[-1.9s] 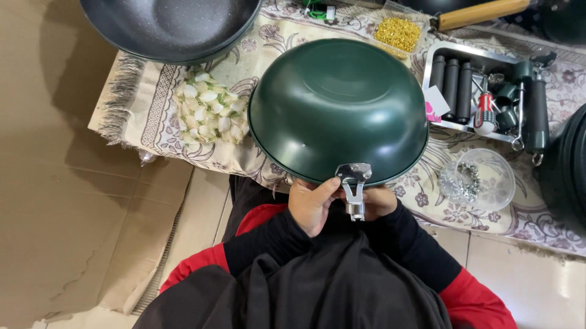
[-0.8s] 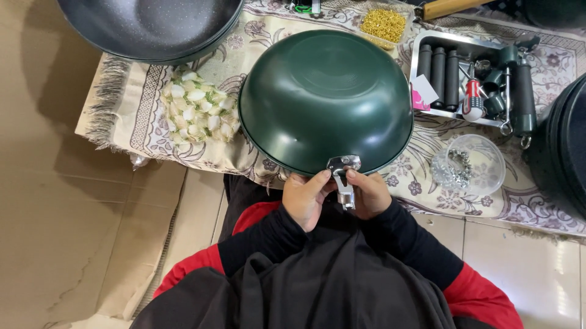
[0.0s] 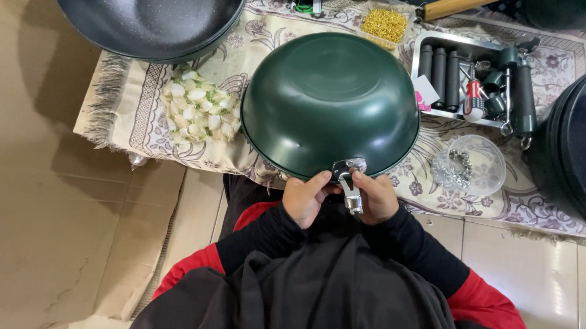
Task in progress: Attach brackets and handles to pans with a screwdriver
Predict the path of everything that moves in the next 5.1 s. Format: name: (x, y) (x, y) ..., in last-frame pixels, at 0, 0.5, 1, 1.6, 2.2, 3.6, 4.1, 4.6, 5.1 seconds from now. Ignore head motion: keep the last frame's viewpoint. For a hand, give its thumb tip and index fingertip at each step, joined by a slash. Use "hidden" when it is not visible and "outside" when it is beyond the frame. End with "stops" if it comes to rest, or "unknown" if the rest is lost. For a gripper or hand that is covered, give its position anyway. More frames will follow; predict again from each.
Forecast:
dark green pan: (330, 106) (332, 109) (332, 108) (330, 110) (328, 112) (336, 108) (339, 114) stops
silver metal handle bracket: (350, 183) (352, 184) (352, 185) (349, 188) (342, 190) (356, 184) (361, 190) stops
left hand: (331, 172)/(330, 163) (335, 169)/(333, 163) (337, 168)/(335, 160) (342, 180)/(333, 161) (342, 179)/(331, 168) (344, 186)/(337, 177) (349, 170)/(353, 161) (352, 170)/(356, 161) (352, 174)/(354, 163)
right hand: (351, 177)/(347, 174) (350, 170)/(349, 174) (350, 174)/(350, 171) (349, 180)/(348, 177) (339, 180)/(340, 170) (352, 174)/(349, 174) (359, 177)/(355, 175) (364, 178)/(362, 175) (365, 170)/(360, 167)

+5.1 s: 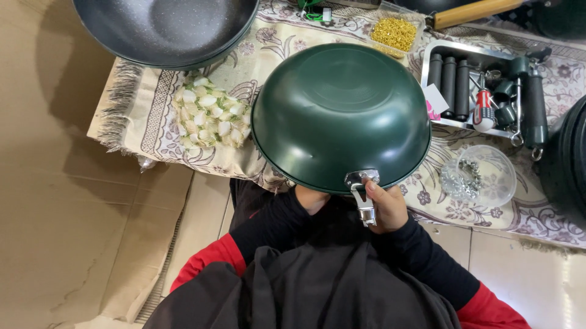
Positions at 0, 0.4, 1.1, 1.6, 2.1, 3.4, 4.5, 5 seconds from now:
dark green pan: (341, 118) (340, 118) (341, 119) (343, 117) (346, 113) (348, 113) (346, 117) (326, 115)
silver metal handle bracket: (363, 194) (362, 194) (362, 197) (368, 193) (368, 188) (366, 189) (359, 193) (355, 185)
left hand: (352, 180)/(355, 169) (353, 179)/(356, 167) (350, 184)/(353, 171) (343, 199)/(347, 184) (352, 178)/(350, 172) (355, 179)/(350, 164) (350, 183)/(345, 167) (339, 177)/(338, 173)

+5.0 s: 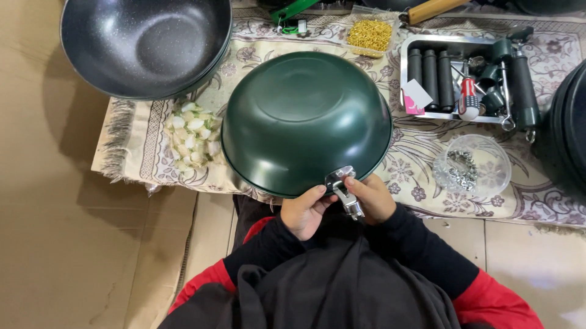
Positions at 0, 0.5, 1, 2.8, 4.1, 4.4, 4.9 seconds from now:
left hand: (325, 183)/(324, 180) (326, 183)/(326, 175) (332, 183)/(330, 175) (319, 178)/(314, 174) stops
right hand: (345, 181)/(338, 176) (347, 187)/(348, 199) (355, 194)/(347, 189) (330, 211)/(330, 187) (365, 246)/(358, 225) (371, 250)/(364, 230) (333, 199)/(327, 179)

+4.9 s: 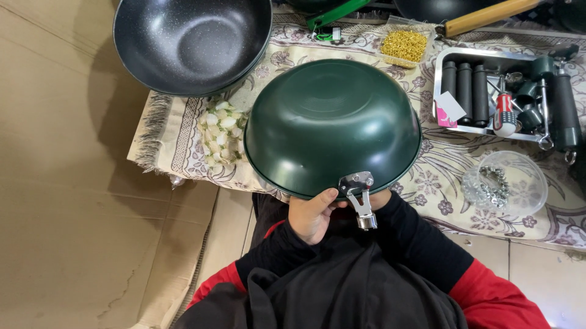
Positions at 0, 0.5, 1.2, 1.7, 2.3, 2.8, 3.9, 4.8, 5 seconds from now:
dark green pan: (332, 129) (331, 131) (333, 136) (335, 138) (314, 135) (307, 133) (313, 131) (320, 133) (321, 134)
silver metal handle bracket: (359, 196) (357, 198) (359, 206) (359, 205) (330, 200) (322, 200) (330, 198) (340, 202) (343, 204)
left hand: (338, 186)/(332, 177) (336, 189)/(329, 181) (340, 194)/(327, 170) (343, 200)/(334, 174) (302, 191)/(314, 186) (295, 190)/(305, 186) (302, 189)/(314, 187) (310, 189)/(322, 182) (317, 194)/(318, 178)
right hand: (347, 206)/(342, 185) (352, 208)/(347, 189) (355, 199)/(351, 181) (357, 201)/(354, 179) (454, 196)/(446, 195) (489, 178)/(478, 175) (486, 184)/(479, 188) (480, 183)/(476, 186) (481, 188)/(480, 190)

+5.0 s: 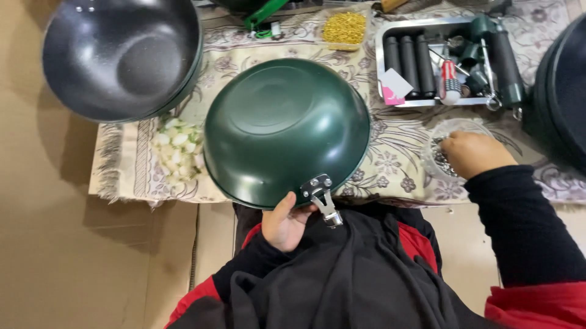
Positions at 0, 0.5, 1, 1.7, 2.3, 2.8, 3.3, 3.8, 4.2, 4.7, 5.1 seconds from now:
dark green pan: (287, 133) (279, 135) (267, 135) (277, 131) (282, 127) (278, 128) stops
silver metal handle bracket: (321, 197) (318, 197) (317, 186) (320, 183) (325, 181) (321, 181) stops
left hand: (293, 193)/(293, 177) (285, 190)/(296, 181) (282, 180)/(287, 172) (309, 182)/(312, 174) (315, 178)/(318, 168) (311, 178)/(314, 167) (312, 178)/(315, 167) (314, 177)/(315, 165) (313, 180)/(315, 168) stops
right hand: (454, 156)/(455, 158) (450, 157)/(451, 157) (427, 144)/(426, 143) (308, 189)/(304, 187) (307, 188)/(305, 184) (304, 188)/(301, 185) (305, 187)/(302, 184) (303, 187)/(304, 182) (297, 191)/(304, 183) (304, 187)/(303, 185) (304, 187)/(306, 185)

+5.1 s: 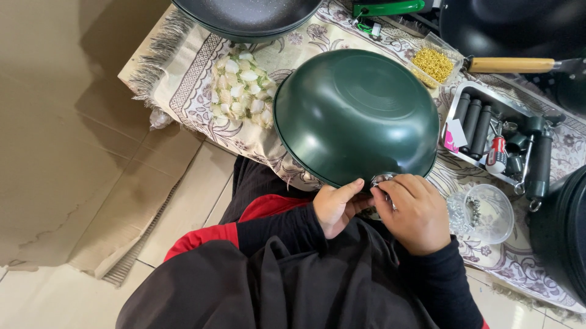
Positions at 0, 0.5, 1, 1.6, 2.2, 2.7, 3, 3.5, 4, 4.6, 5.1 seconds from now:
left hand: (362, 182)/(365, 174) (362, 183)/(365, 175) (361, 183)/(362, 174) (361, 184)/(362, 174) (361, 184)/(362, 173) (357, 181)/(361, 177) (353, 174)/(356, 171) (343, 209)/(341, 207) (366, 187)/(364, 180) (369, 186)/(371, 175) (371, 179)/(372, 173)
right hand: (377, 187)/(382, 186) (379, 187)/(381, 185) (375, 189)/(384, 185) (376, 188)/(382, 185) (377, 189)/(383, 185) (392, 186)/(381, 184) (388, 190)/(371, 183) (381, 192)/(368, 182) (384, 189)/(369, 181) (397, 186)/(379, 177) (392, 185)/(378, 175)

